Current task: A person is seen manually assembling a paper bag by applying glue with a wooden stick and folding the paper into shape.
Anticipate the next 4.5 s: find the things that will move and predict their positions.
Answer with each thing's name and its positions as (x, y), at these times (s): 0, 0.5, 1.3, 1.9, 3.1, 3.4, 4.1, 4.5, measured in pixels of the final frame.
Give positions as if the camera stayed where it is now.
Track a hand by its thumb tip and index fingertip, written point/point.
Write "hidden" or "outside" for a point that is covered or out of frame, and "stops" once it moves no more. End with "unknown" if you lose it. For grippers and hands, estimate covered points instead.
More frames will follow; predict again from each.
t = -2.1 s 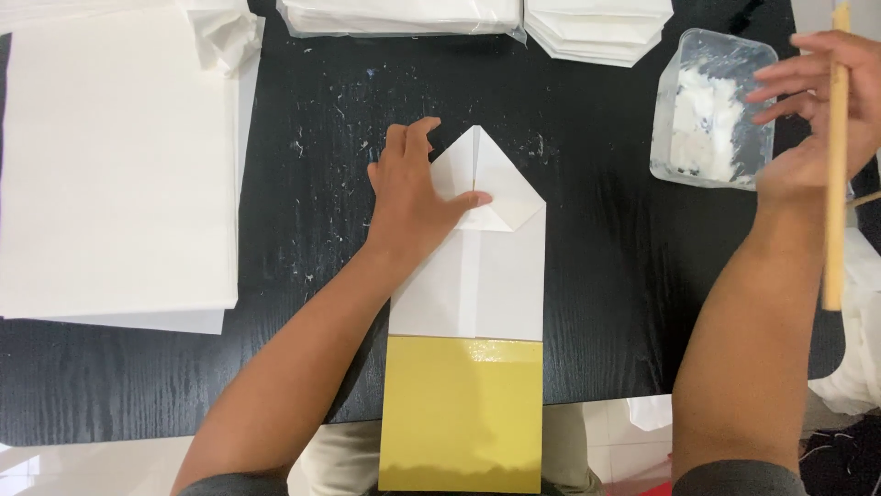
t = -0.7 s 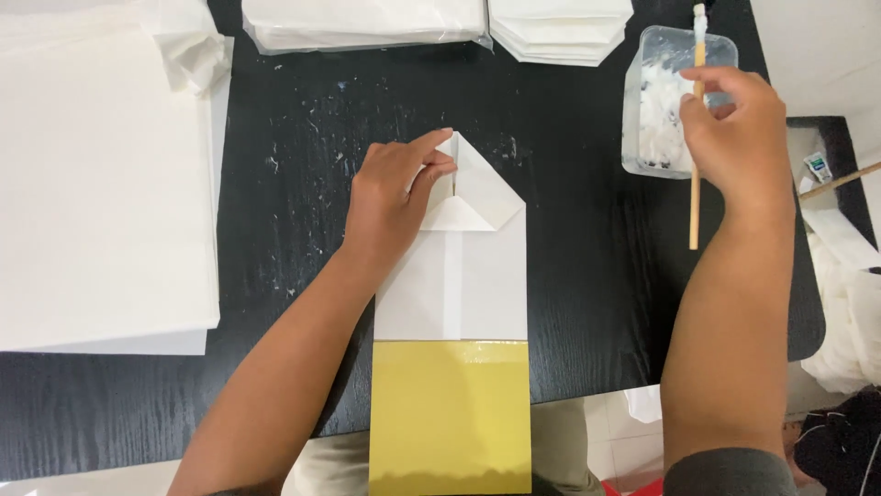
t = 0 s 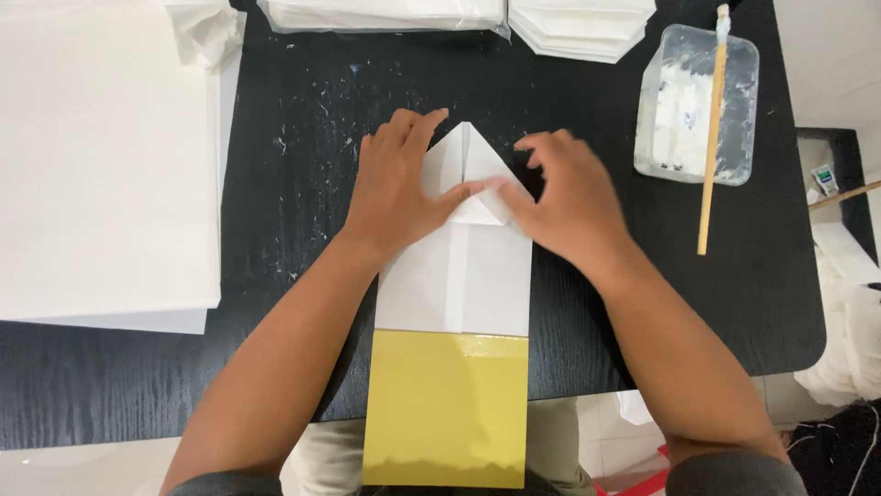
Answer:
white paper bag with yellow card insert: (452, 306) (450, 305) (478, 292) (510, 323) (515, 321) (516, 315) (513, 309) (512, 307)
left hand: (477, 186)/(444, 114) (475, 197)/(436, 110) (483, 176)/(418, 102) (475, 182)/(471, 156) (469, 184)/(477, 132) (466, 179)/(470, 131) (485, 192)/(486, 188) (484, 187)/(477, 140)
right hand: (503, 184)/(518, 151) (498, 200)/(524, 157) (486, 196)/(522, 120) (483, 241)/(489, 136) (496, 218)/(508, 121) (502, 201)/(519, 109) (499, 191)/(520, 110) (524, 177)/(523, 109)

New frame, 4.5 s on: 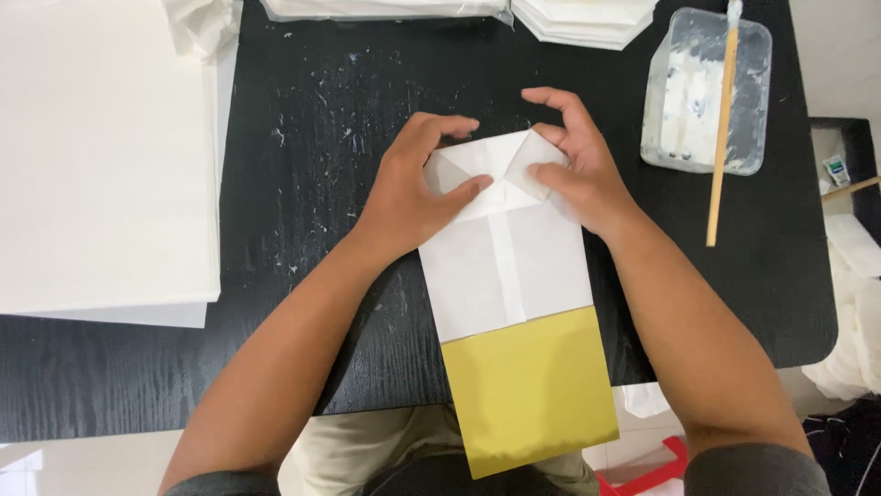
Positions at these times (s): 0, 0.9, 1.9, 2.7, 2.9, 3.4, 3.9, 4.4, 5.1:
white paper bag with yellow card insert: (513, 300) (510, 305) (525, 317) (506, 306) (506, 306) (505, 306) (505, 306) (508, 317) (518, 329)
left hand: (484, 178)/(478, 130) (482, 187)/(478, 130) (475, 196)/(480, 165) (450, 156)/(468, 139) (456, 158)/(468, 136) (464, 169)/(469, 137) (472, 188)/(473, 137) (475, 188)/(481, 141) (473, 202)/(479, 153)
right hand: (525, 168)/(525, 98) (501, 184)/(519, 110) (499, 204)/(505, 115) (496, 180)/(520, 108) (497, 181)/(519, 109) (496, 180)/(520, 108) (525, 148)/(522, 113) (493, 193)/(503, 116) (484, 228)/(488, 140)

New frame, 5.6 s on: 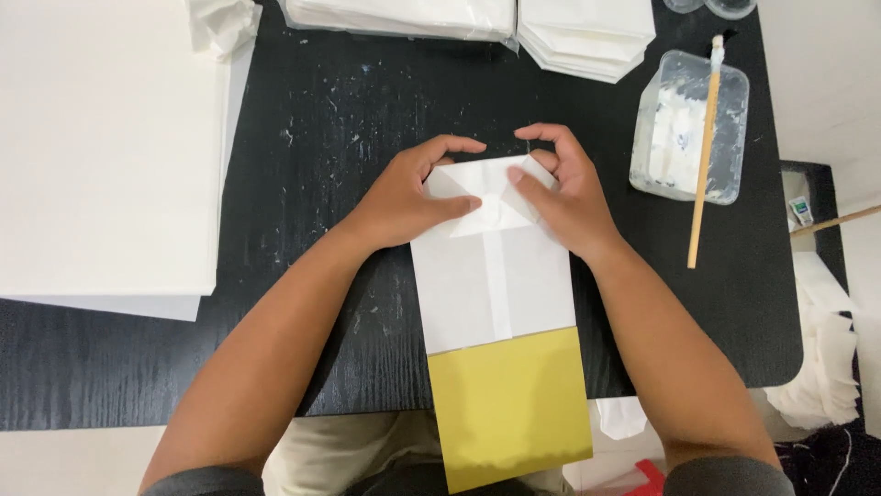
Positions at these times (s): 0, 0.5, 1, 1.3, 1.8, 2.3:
white paper bag with yellow card insert: (500, 320) (502, 324) (503, 326) (504, 322) (495, 304) (474, 315)
left hand: (473, 202)/(483, 147) (461, 168)/(486, 160) (479, 212)/(487, 154) (482, 205)/(487, 151) (480, 226)/(478, 137) (460, 164)/(461, 155)
right hand: (517, 177)/(523, 141) (495, 204)/(511, 144) (493, 206)/(508, 149) (512, 177)/(514, 145) (527, 162)/(530, 128) (505, 185)/(523, 136)

